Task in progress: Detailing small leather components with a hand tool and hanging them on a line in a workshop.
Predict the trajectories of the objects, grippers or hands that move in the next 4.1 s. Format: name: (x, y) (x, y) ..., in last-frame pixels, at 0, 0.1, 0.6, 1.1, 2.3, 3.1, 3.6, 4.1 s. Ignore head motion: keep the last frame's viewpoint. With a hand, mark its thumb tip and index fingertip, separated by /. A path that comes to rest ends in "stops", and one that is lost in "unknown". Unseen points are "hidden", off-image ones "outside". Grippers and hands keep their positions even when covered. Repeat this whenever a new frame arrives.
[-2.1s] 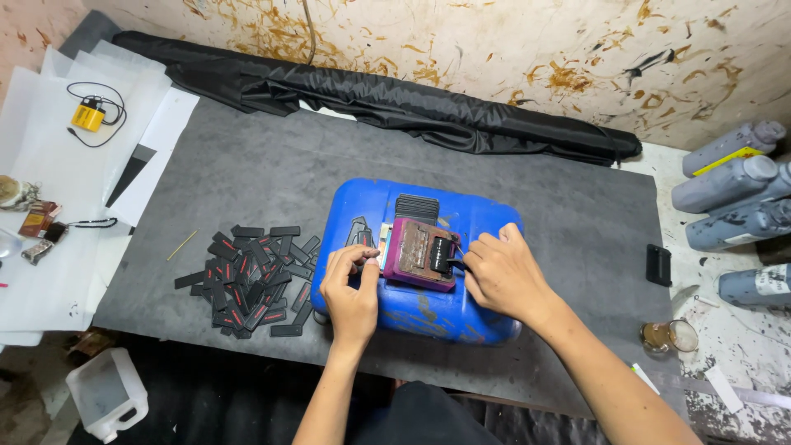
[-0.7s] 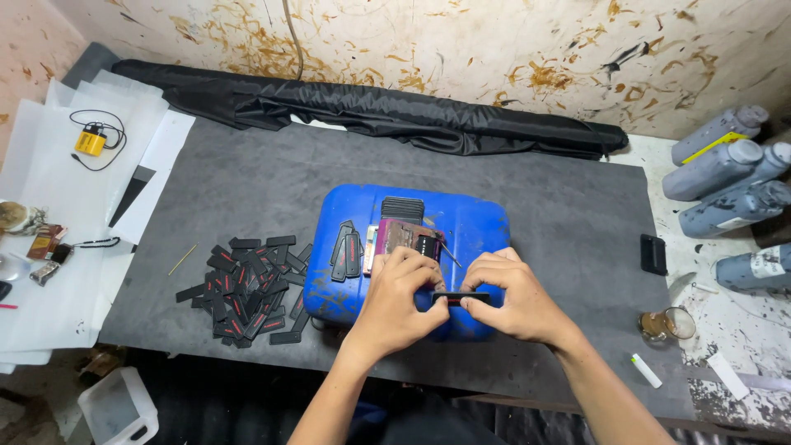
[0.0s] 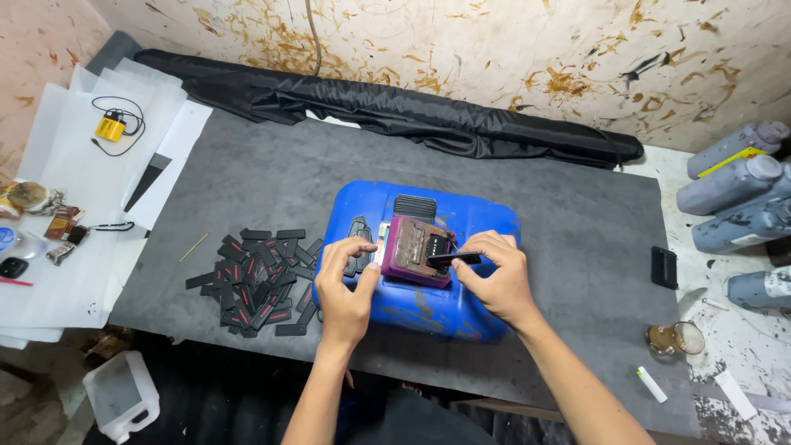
black leather strip with red logo: (454, 257) (450, 254) (448, 251) (456, 255) (470, 285) (446, 241) (443, 243) (444, 248)
left hand: (374, 262)/(376, 252) (365, 264)/(367, 256) (361, 271)/(362, 263) (365, 271)/(366, 264) (461, 290)/(453, 280) (357, 280)/(342, 250) (335, 293)/(321, 271) (344, 290)/(329, 269)
right hand: (456, 259)/(461, 262) (451, 256)/(456, 257) (446, 251)/(453, 255) (455, 254)/(461, 258) (463, 283)/(476, 287) (440, 245)/(449, 245) (436, 246)/(447, 247) (439, 252)/(451, 251)

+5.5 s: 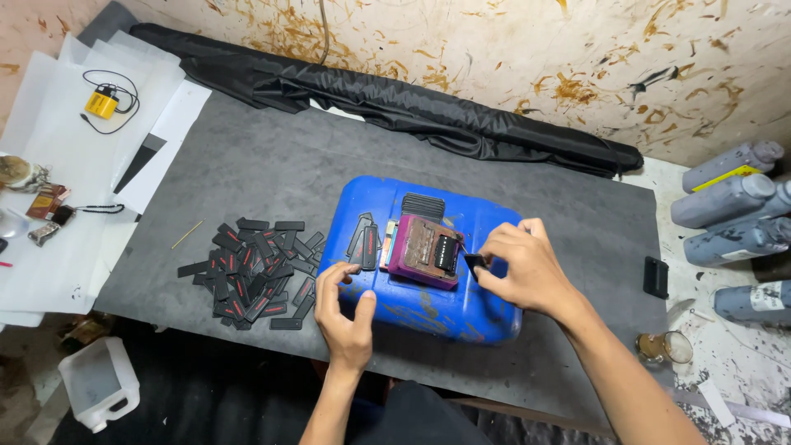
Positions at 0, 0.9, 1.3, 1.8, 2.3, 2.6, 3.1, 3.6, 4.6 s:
black leather strip with red logo: (476, 261) (495, 328) (476, 328) (442, 302) (441, 291) (442, 286) (435, 256) (415, 255) (417, 262)
thin wooden applicator stick: (463, 250) (463, 250) (463, 250) (463, 250) (463, 250) (463, 250) (463, 250) (474, 263) (443, 274)
left hand: (369, 294)/(361, 271) (488, 334)/(486, 328) (479, 329)/(479, 327) (446, 301)/(447, 293) (448, 294)/(441, 283) (440, 289)/(437, 280) (422, 264)/(420, 257) (408, 262)/(403, 254) (419, 262)/(413, 259)
right hand: (479, 269)/(487, 268) (489, 335)/(485, 328) (461, 336)/(464, 331) (464, 308)/(468, 276) (454, 296)/(458, 289) (461, 292)/(465, 291) (478, 279)/(483, 252) (475, 269)/(474, 266) (447, 280)/(447, 276)

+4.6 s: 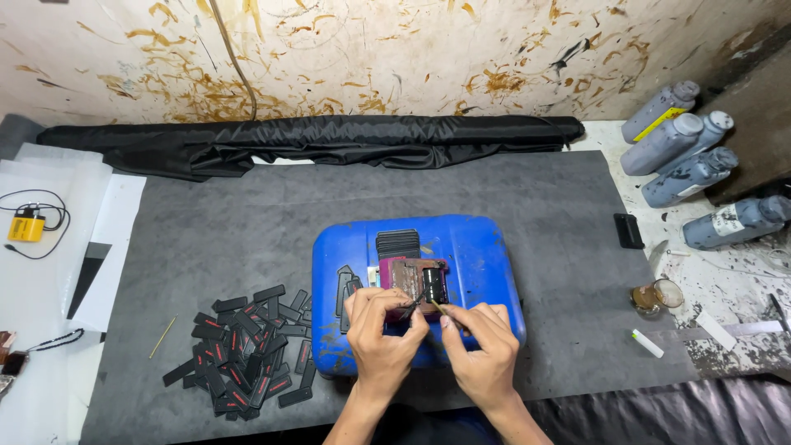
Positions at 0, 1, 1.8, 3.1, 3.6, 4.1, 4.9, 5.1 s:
black leather strip with red logo: (412, 307) (418, 309) (417, 307) (439, 341) (432, 338) (421, 309) (424, 298) (424, 302)
left hand: (413, 305)/(407, 306) (418, 306)/(416, 303) (415, 307)/(410, 307) (426, 331)/(428, 326) (420, 327)/(424, 324) (407, 308)/(403, 307) (411, 307)/(404, 311) (412, 310)/(405, 315)
right hand: (446, 315)/(444, 310) (453, 320)/(449, 316) (455, 325)/(452, 320) (457, 314)/(450, 312) (458, 319)/(451, 323) (505, 316)/(493, 318) (449, 318)/(450, 311) (452, 319)/(452, 313)

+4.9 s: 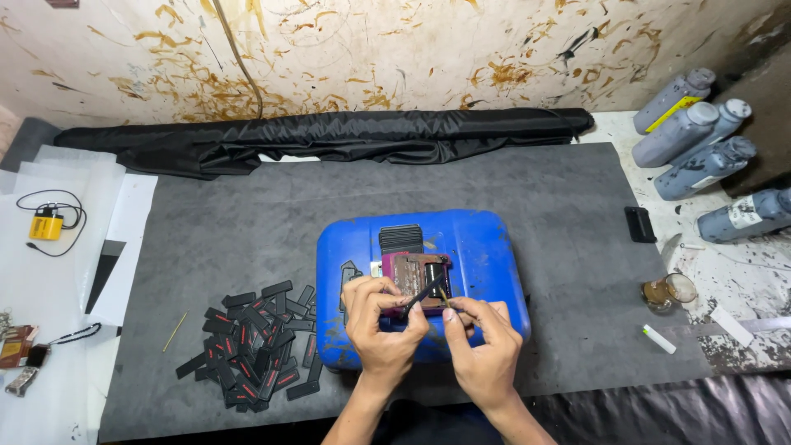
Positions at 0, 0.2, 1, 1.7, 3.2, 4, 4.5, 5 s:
black leather strip with red logo: (424, 293) (424, 296) (421, 306) (414, 307) (417, 339) (413, 352) (413, 354) (394, 317)
thin wooden applicator stick: (445, 300) (449, 300) (446, 308) (437, 324) (505, 283) (429, 324) (430, 319) (476, 289)
left hand: (411, 302)/(404, 306) (412, 305)/(405, 309) (414, 312)/(406, 316) (409, 308)/(403, 312) (403, 314)/(408, 313) (408, 323)/(413, 328) (410, 325)/(414, 328) (394, 316)/(391, 312)
right hand: (450, 312)/(452, 305) (453, 314)/(453, 307) (455, 317)/(453, 313) (446, 332)/(444, 326) (498, 311)/(483, 300) (446, 327)/(439, 321) (444, 323)/(439, 315) (481, 295)/(478, 291)

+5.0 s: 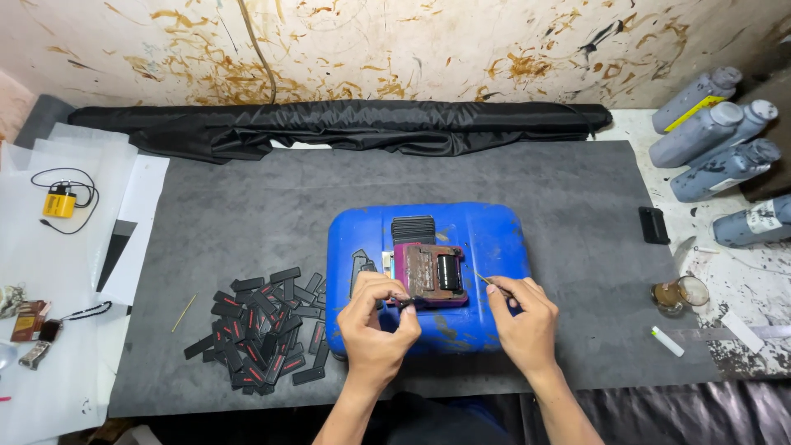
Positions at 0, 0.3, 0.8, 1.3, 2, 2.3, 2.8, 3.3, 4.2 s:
black leather strip with red logo: (407, 304) (415, 309) (414, 300) (418, 295) (414, 297) (415, 297) (415, 303) (419, 301) (427, 302)
thin wooden applicator stick: (487, 281) (472, 274) (479, 276) (438, 313) (438, 317) (438, 319) (435, 323) (438, 321) (447, 315)
left hand: (406, 303)/(404, 299) (411, 311)/(408, 308) (404, 307)/(402, 302) (408, 302)/(409, 299) (404, 303)/(406, 301) (405, 304)/(408, 302) (406, 304)/(411, 300) (412, 302)/(415, 302) (422, 298)/(421, 299)
right hand: (493, 287)/(489, 282) (484, 282)/(478, 276) (486, 286)/(483, 281) (445, 325)/(445, 317) (444, 327)/(446, 321) (445, 327)/(447, 323) (444, 330)/(445, 325) (452, 327)/(451, 323) (458, 323)/(458, 319)

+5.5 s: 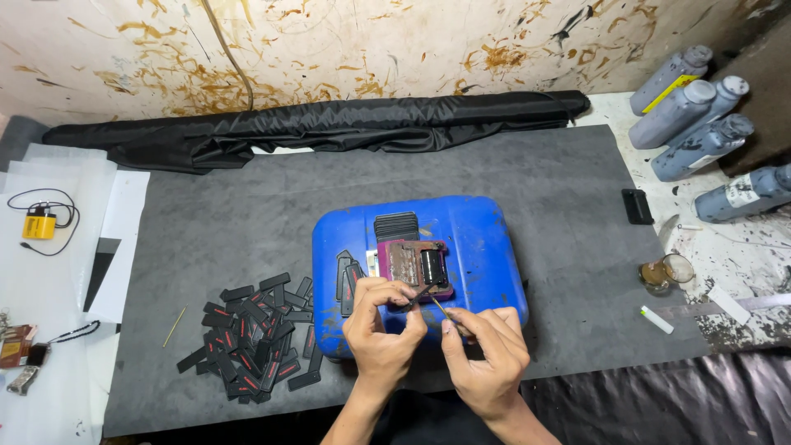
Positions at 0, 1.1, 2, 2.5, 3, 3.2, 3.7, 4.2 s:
black leather strip with red logo: (419, 295) (408, 307) (442, 322) (465, 311) (453, 305) (426, 290) (421, 285) (428, 287)
thin wooden applicator stick: (441, 308) (498, 264) (449, 284) (481, 266) (484, 256) (511, 254) (514, 269) (439, 307)
left hand: (408, 307)/(404, 303) (400, 299)/(380, 285) (449, 329)/(437, 293) (446, 330)/(431, 295) (427, 314)/(404, 292) (404, 300)/(379, 281) (404, 303)/(376, 288) (406, 305)/(394, 302)
right hand: (446, 319)/(448, 314) (498, 276)/(498, 262) (458, 317)/(458, 313) (484, 298)/(487, 301) (479, 307)/(481, 284) (497, 302)/(502, 259) (512, 282)/(507, 268) (448, 319)/(450, 311)

